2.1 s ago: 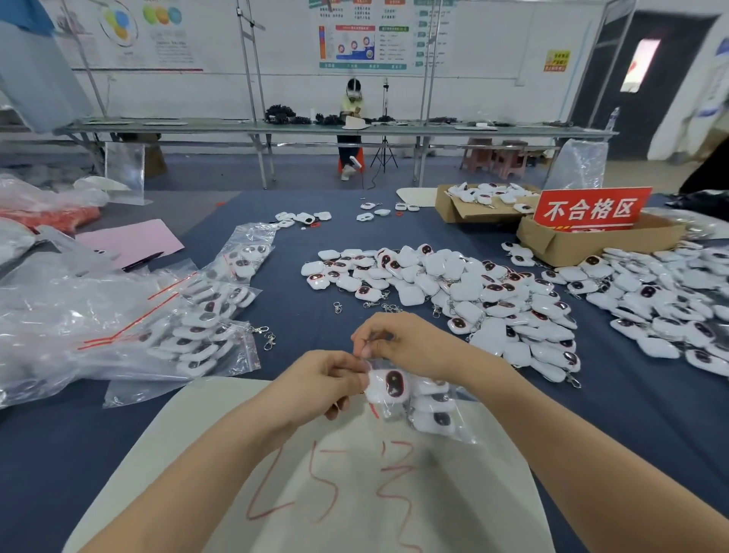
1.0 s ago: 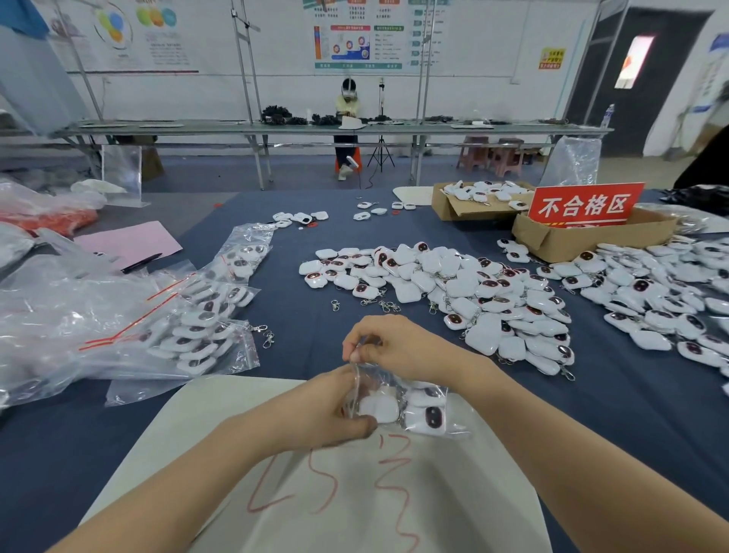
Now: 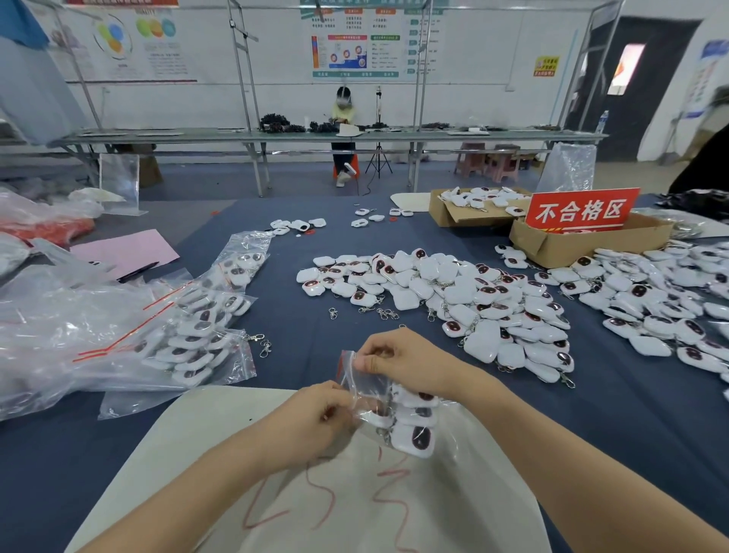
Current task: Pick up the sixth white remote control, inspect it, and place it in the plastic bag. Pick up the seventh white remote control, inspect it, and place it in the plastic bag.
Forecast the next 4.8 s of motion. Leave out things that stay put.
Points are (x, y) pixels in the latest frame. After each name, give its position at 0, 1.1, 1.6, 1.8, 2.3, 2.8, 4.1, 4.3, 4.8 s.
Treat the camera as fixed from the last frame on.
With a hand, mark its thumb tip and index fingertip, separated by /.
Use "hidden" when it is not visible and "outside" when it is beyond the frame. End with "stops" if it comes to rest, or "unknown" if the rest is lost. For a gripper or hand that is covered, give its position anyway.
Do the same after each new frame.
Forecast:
white key-fob remote: (374, 413) (405, 432) (388, 434) stops
white key-fob remote: (461, 315) (461, 315) (461, 315) (461, 315) (461, 315) (446, 315) (388, 313) stops
left hand: (352, 409)/(381, 425) (370, 419)/(388, 424) (332, 371)/(326, 398) (327, 313)/(327, 331) (374, 332)/(383, 329) (361, 327)/(377, 324) (382, 324)/(389, 323) stops
right hand: (353, 361)/(354, 365) (354, 346)/(355, 354) (397, 320)/(383, 318) (418, 324)/(404, 316) (447, 327)/(448, 311) (444, 326)/(446, 303) (389, 327)/(378, 312) (389, 327)/(379, 313) (392, 321)/(380, 312)

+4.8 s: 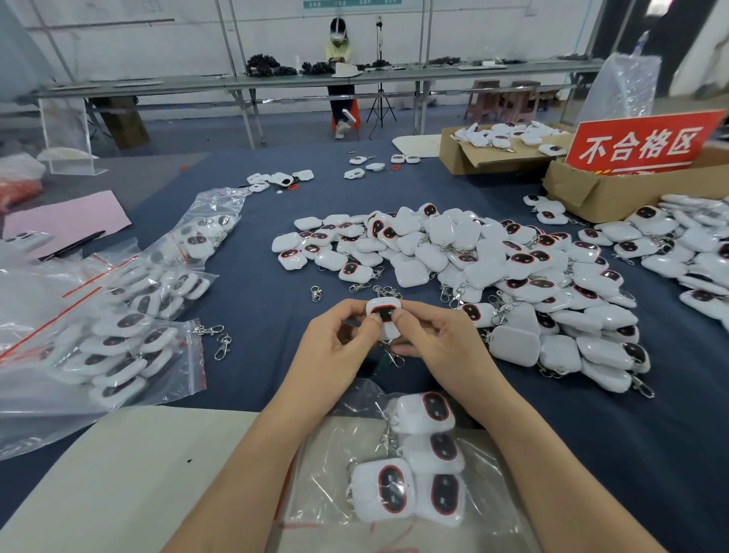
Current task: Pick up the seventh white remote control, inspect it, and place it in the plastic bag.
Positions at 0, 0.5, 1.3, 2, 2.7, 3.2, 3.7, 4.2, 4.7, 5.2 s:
white key-fob remote: (384, 316) (381, 315) (391, 307) (385, 305) (381, 311) (389, 314) (388, 316) (384, 316) (380, 321) (380, 295)
left hand: (378, 313)/(389, 310) (384, 328)/(387, 310) (389, 312)/(398, 299) (379, 314)/(389, 291) (373, 313)/(385, 304) (372, 321)/(386, 294) (381, 316)/(381, 301) (370, 313)/(372, 304) (361, 309)/(369, 307) (387, 294)/(378, 275)
right hand: (392, 309)/(373, 298) (393, 308)/(373, 300) (395, 308)/(390, 293) (400, 311)/(398, 296) (388, 324)/(389, 311) (387, 325)/(401, 307) (390, 319)/(395, 294) (392, 318)/(397, 304) (394, 319)/(390, 300) (404, 305)/(388, 292)

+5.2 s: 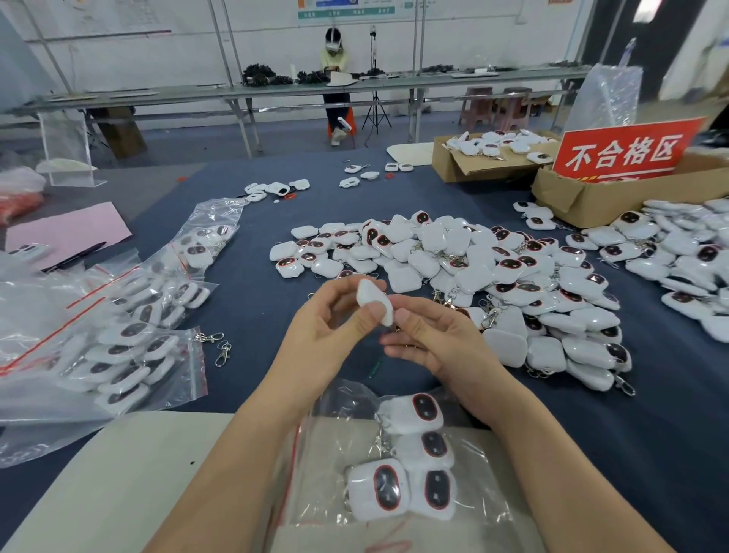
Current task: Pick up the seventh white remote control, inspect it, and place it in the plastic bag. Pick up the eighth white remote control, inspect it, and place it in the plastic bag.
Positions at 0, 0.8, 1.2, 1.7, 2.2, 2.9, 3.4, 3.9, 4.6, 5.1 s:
clear zip bag with red stripe: (394, 468) (374, 466) (373, 460) (372, 465) (383, 460) (379, 456) stops
white key-fob remote: (374, 302) (268, 418) (266, 419) (303, 412) (362, 430) (339, 439) stops
white key-fob remote: hidden hidden hidden hidden hidden hidden hidden (458, 305) (390, 325) (378, 316)
white key-fob remote: (472, 316) (472, 316) (472, 316) (472, 316) (472, 316) (461, 316) (453, 317) (428, 319) stops
left hand: (379, 301)/(371, 283) (248, 431)/(265, 431) (240, 429)/(254, 410) (281, 413)/(284, 403) (319, 415)/(311, 462) (281, 327)/(295, 323) (284, 312)/(293, 301) (293, 312)/(301, 301) (387, 326)/(391, 313) (368, 322)/(375, 312)
right hand: (396, 311)/(381, 299) (316, 399)/(295, 418) (324, 402)/(307, 415) (315, 394)/(300, 402) (314, 382)/(292, 393) (450, 335)/(432, 312) (476, 330)/(456, 308) (469, 296)/(461, 279) (395, 310)/(409, 267) (385, 320)/(385, 295)

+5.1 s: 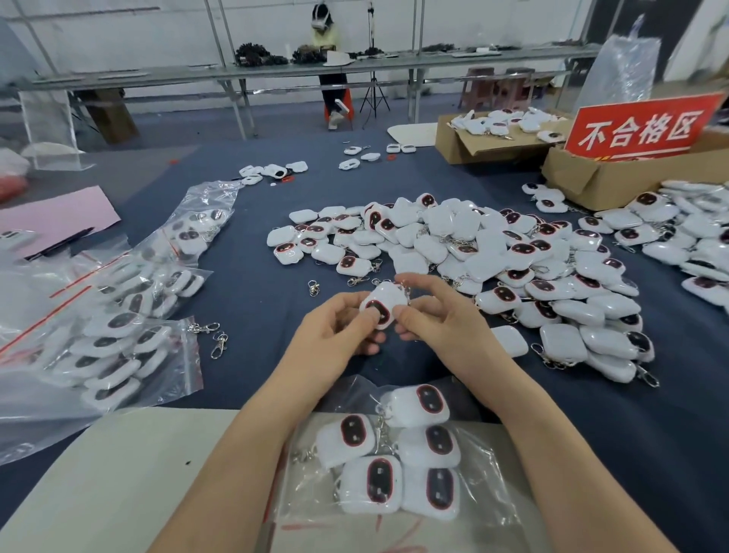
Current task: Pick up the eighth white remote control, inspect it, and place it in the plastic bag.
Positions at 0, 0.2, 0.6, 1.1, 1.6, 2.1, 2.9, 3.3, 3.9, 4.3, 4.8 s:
white key-fob remote: (384, 304) (369, 305) (382, 315) (382, 319) (384, 319) (384, 312) (383, 308) (390, 307) (383, 311) (373, 314) (386, 311)
left hand: (374, 311)/(381, 300) (355, 292)/(363, 284) (375, 308)/(382, 291) (375, 313)/(385, 300) (378, 313)/(387, 296) (391, 322)/(395, 287) (385, 316)/(386, 298) (383, 302)/(390, 286) (382, 319)/(385, 305) (355, 303)/(377, 292) (371, 303)/(387, 307)
right hand: (392, 309)/(392, 281) (376, 330)/(377, 315) (387, 311)/(383, 297) (388, 313)/(383, 303) (392, 309)/(385, 303) (393, 308)/(389, 301) (395, 306)/(397, 302) (397, 313)/(395, 300) (392, 319)/(392, 302) (381, 320)/(373, 293) (387, 314)/(392, 307)

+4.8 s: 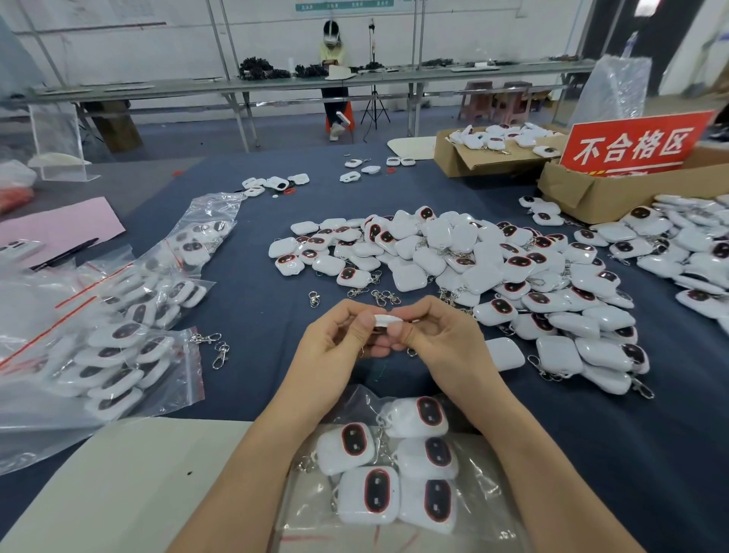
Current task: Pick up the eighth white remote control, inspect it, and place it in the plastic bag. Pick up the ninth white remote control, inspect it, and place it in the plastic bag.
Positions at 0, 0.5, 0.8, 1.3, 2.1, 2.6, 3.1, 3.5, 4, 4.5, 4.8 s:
clear zip bag with red stripe: (392, 469) (392, 469) (392, 469) (392, 469) (363, 464) (363, 472) (371, 461) (383, 461) stops
white key-fob remote: (385, 323) (378, 319) (382, 316) (224, 363) (229, 428) (268, 434) (337, 450) (331, 464) stops
white key-fob remote: hidden hidden hidden (427, 328) (427, 328) (427, 328) (427, 328) (424, 325) (410, 315) (370, 314) (372, 317)
left hand: (371, 315)/(386, 318) (375, 330)/(373, 288) (369, 317)/(376, 306) (229, 373)/(225, 345) (213, 429)/(225, 382) (249, 442)/(263, 395) (273, 415)/(303, 382) (263, 353)/(273, 331) (342, 302)/(354, 295) (365, 311)/(374, 305) (366, 313)/(375, 309)
right hand: (386, 326)/(391, 319) (391, 329)/(392, 307) (394, 328)/(392, 300) (326, 374)/(274, 384) (314, 405)/(271, 427) (302, 397)/(277, 424) (302, 380)/(271, 400) (416, 322)/(411, 297) (392, 315)/(416, 304) (382, 310)/(380, 304) (381, 312)/(375, 306)

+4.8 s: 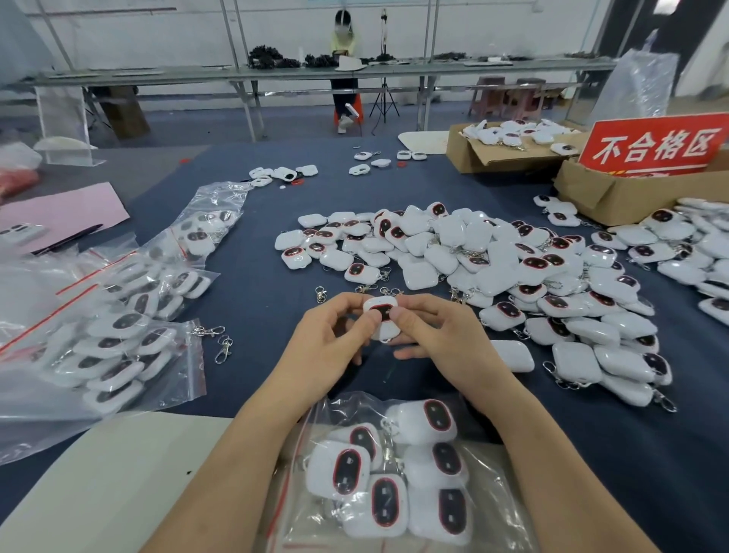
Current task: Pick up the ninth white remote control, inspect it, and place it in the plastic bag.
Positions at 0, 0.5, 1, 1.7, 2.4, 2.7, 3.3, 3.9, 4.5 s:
left hand: (376, 311)/(386, 307) (376, 311)/(388, 309) (385, 325)/(390, 296) (382, 316)/(384, 299) (380, 316)/(377, 293) (378, 323)/(375, 311) (365, 304)/(386, 297) (372, 323)/(381, 299) (376, 312)/(385, 287)
right hand: (391, 311)/(386, 304) (392, 309)/(387, 306) (392, 306)/(390, 299) (395, 305)/(387, 298) (389, 314)/(384, 294) (390, 318)/(386, 298) (381, 322)/(378, 300) (388, 319)/(388, 305) (388, 314)/(385, 295)

